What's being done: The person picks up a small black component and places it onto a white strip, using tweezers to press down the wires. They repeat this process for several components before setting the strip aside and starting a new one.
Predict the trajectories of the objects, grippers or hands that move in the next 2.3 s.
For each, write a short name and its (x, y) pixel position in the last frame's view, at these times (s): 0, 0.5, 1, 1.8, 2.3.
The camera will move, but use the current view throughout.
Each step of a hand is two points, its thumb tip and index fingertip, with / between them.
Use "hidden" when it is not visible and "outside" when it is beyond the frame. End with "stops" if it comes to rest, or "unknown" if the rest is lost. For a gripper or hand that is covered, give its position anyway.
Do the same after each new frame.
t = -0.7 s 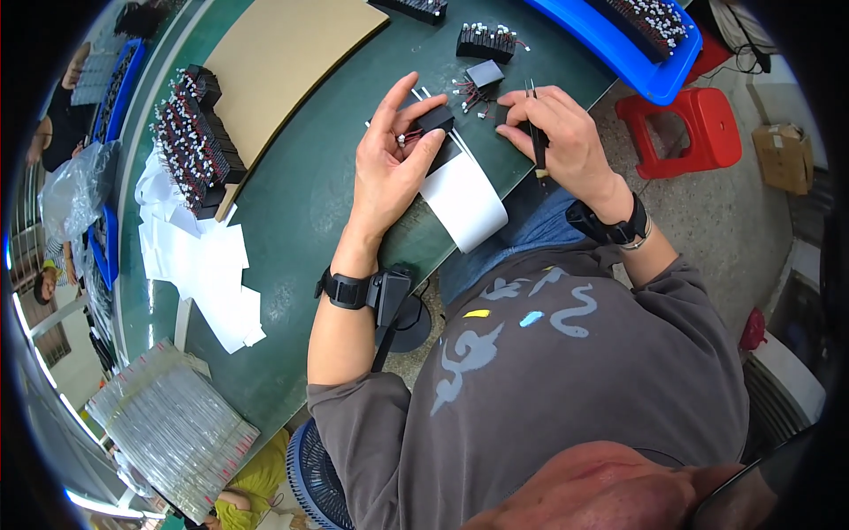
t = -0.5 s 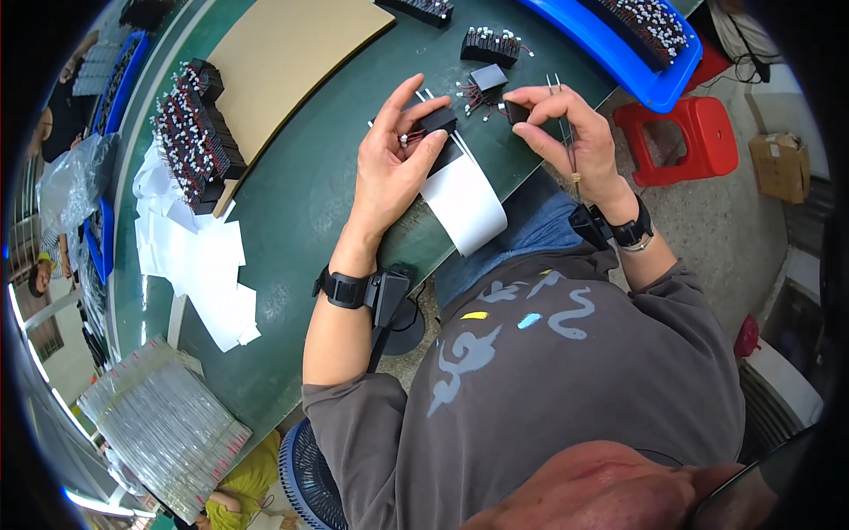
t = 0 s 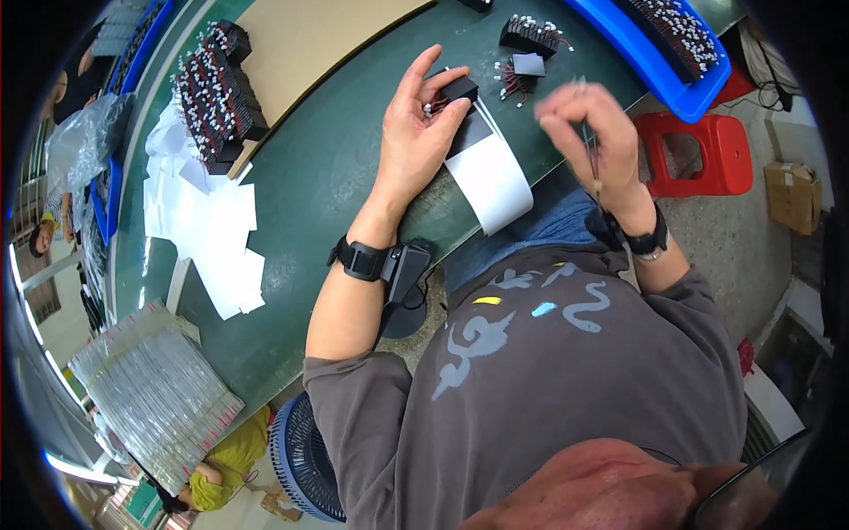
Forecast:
black component with wires: (456, 91) (441, 85) (353, 156) (397, 159) (428, 145)
white backing strip with black stickers: (487, 170) (492, 176) (441, 97) (394, 118) (404, 113)
black tweezers: (590, 143) (579, 193) (555, 199) (512, 212) hidden
left hand: (467, 105)/(439, 51) (449, 97)/(428, 53) (367, 165)/(336, 133) (411, 169)/(401, 138) (435, 154)/(423, 117)
right hand: (547, 126)/(562, 126) (543, 210)/(564, 209) (436, 18)/(417, 21) (496, 237)/(496, 211) (764, 77)/(730, 70)

